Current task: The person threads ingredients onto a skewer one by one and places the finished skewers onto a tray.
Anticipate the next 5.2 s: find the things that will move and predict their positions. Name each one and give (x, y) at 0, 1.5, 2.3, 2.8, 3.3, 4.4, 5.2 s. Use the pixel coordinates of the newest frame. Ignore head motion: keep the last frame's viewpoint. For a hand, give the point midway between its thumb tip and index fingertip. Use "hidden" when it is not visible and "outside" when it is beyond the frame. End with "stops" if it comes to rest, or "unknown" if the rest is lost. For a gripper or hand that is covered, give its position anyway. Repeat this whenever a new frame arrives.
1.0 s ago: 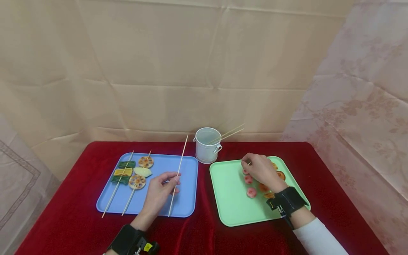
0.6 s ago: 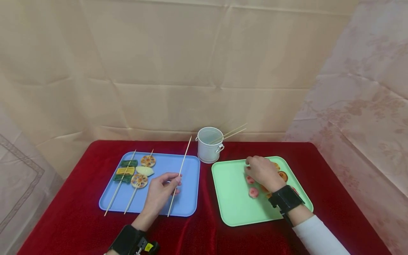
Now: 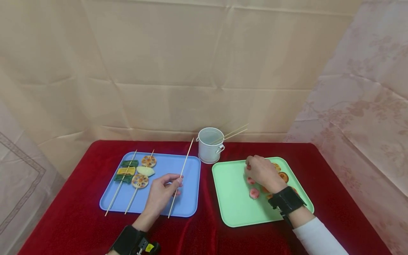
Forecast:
bamboo skewer: (181, 176) (194, 181) (199, 184) stops
pink meatball: (249, 168) (228, 164) (229, 159) (230, 159) (230, 159) (229, 158) (215, 167)
left hand: (183, 178) (192, 186) (194, 190) (195, 190) (195, 189) (196, 188) (200, 189)
right hand: (249, 168) (227, 161) (229, 156) (230, 156) (231, 156) (230, 155) (215, 163)

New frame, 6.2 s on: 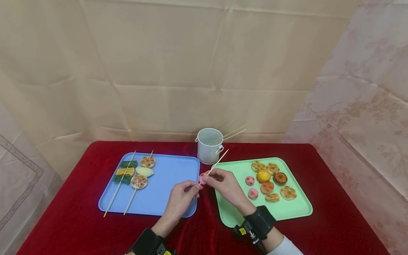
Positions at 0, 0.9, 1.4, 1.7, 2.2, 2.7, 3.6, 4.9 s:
bamboo skewer: (203, 181) (194, 178) (192, 176) (191, 176) (191, 176) (192, 177) (195, 179) (201, 185)
pink meatball: (203, 178) (193, 178) (191, 176) (191, 176) (190, 177) (191, 178) (195, 180) (201, 186)
pink meatball: (250, 181) (250, 181) (250, 179) (249, 179) (248, 176) (238, 167) (229, 160) (230, 154)
left hand: (201, 187) (192, 186) (189, 184) (189, 184) (189, 184) (190, 185) (193, 188) (198, 192)
right hand: (203, 177) (243, 168) (247, 179) (248, 180) (246, 175) (235, 167) (230, 157) (232, 151)

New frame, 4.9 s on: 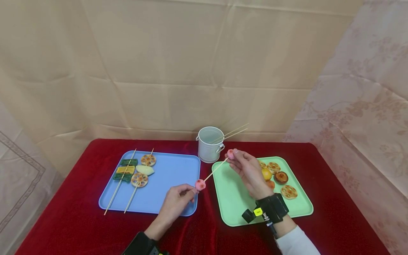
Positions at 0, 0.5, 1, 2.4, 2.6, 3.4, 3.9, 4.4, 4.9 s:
bamboo skewer: (201, 184) (201, 183) (202, 183) (200, 181) (199, 180) (195, 178) stops
pink meatball: (201, 185) (201, 184) (201, 184) (200, 181) (199, 180) (195, 178) stops
pink meatball: (231, 154) (227, 157) (219, 166) (207, 173) (205, 172) (202, 170) stops
pink meatball: (254, 193) (254, 193) (254, 193) (254, 193) (254, 193) (253, 192) (253, 190) (250, 186) (244, 176)
left hand: (198, 191) (197, 191) (199, 191) (197, 188) (196, 187) (193, 185) stops
right hand: (233, 151) (229, 154) (221, 163) (232, 168) (240, 172) (250, 190) (251, 192) (247, 186) (242, 174)

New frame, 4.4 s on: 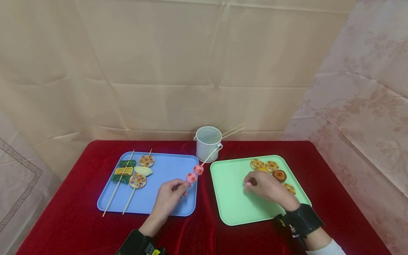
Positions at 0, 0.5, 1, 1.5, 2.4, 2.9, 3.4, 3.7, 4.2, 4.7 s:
bamboo skewer: (192, 178) (192, 179) (194, 180) (195, 181) (197, 184) stops
pink meatball: (191, 178) (192, 179) (193, 180) (194, 182) (196, 185) stops
pink meatball: (198, 170) (199, 171) (200, 172) (201, 174) (203, 177) stops
pink meatball: (248, 186) (242, 175) (236, 166) (232, 162) (229, 157) (227, 157) (223, 161) (221, 165) stops
left hand: (189, 185) (190, 186) (191, 187) (192, 189) (193, 192) (194, 192) stops
right hand: (246, 185) (240, 174) (234, 163) (233, 158) (230, 154) (229, 154) (224, 158) (220, 162) stops

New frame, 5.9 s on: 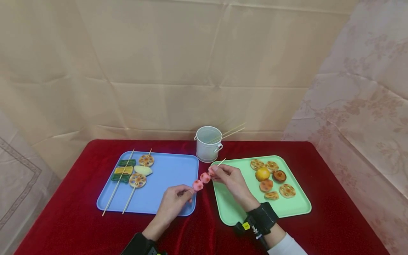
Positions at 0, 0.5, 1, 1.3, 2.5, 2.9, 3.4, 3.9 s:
bamboo skewer: (199, 184) (199, 186) (196, 187) (188, 186) (153, 183) stops
pink meatball: (198, 185) (199, 186) (196, 187) (188, 185) (154, 180) (151, 182) (151, 182) hidden
pink meatball: (205, 178) (206, 178) (202, 178) (194, 176) (157, 172) (154, 173) (154, 174) hidden
pink meatball: (213, 170) (213, 169) (208, 168) (200, 166) (161, 162) (158, 164) stops
left hand: (195, 192) (196, 194) (193, 195) (186, 194) (152, 189) (151, 188) (149, 189) (169, 173)
right hand: (212, 168) (213, 166) (211, 165) (217, 166) (219, 165) (219, 166) (220, 165) (230, 155)

